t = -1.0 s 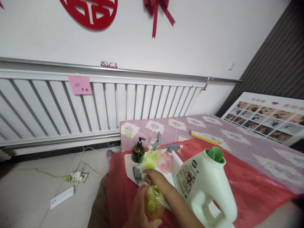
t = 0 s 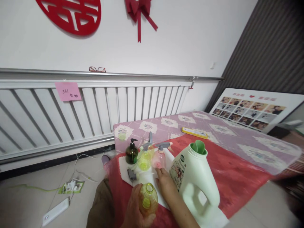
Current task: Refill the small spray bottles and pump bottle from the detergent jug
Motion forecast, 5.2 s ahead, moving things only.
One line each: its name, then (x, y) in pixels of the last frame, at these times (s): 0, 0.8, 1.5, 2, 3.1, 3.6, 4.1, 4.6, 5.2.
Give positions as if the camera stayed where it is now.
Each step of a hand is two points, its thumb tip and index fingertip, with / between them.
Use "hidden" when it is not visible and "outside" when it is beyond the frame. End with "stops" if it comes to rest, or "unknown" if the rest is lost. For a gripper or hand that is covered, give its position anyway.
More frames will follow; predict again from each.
ribbed yellow spray bottle: (148, 199) (159, 189) (159, 188) (157, 186) stops
pale green detergent jug: (195, 179) (191, 181) (191, 181) (191, 181) (230, 205) (235, 211) (231, 205) (235, 202) (235, 201)
left hand: (148, 212)/(139, 185) (160, 198)/(150, 175) (158, 199)/(151, 176) (157, 197)/(149, 176) (156, 196)/(149, 176) (156, 197)/(149, 176) stops
right hand: (158, 178)/(153, 171) (210, 200)/(215, 192) (199, 190)/(202, 189) (199, 189)/(202, 189) (227, 190)/(228, 192) (217, 195)/(219, 194) (211, 187)/(217, 186) (209, 185)/(217, 184) (209, 182)/(217, 183)

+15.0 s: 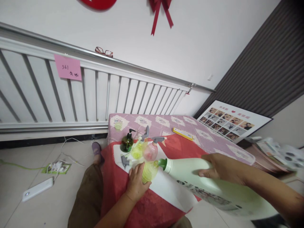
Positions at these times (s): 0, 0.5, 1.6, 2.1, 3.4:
pale green detergent jug: (215, 184) (215, 184) (215, 184) (215, 185) (199, 177)
right hand: (198, 171)/(204, 171) (198, 171)/(204, 171) (199, 172)/(204, 170) (198, 171)/(203, 170) (206, 169)/(206, 171)

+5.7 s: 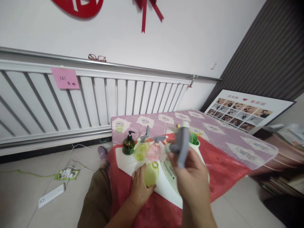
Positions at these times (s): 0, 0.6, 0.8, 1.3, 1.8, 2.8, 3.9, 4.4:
grey trigger spray head: (181, 144) (176, 145) (167, 146) (159, 158) (157, 158) (159, 163) (157, 168) (157, 167)
right hand: (166, 153)/(169, 145) (169, 150)/(171, 146) (162, 153)/(162, 148) (156, 163)/(155, 158) (154, 167)/(153, 159) (151, 166)/(156, 166) (153, 172)/(155, 163) (157, 169)/(155, 158)

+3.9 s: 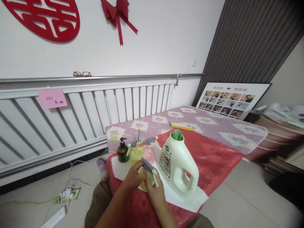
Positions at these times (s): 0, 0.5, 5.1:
ribbed yellow spray bottle: (145, 181) (145, 180) (183, 136)
grey trigger spray head: (149, 169) (150, 168) (185, 131)

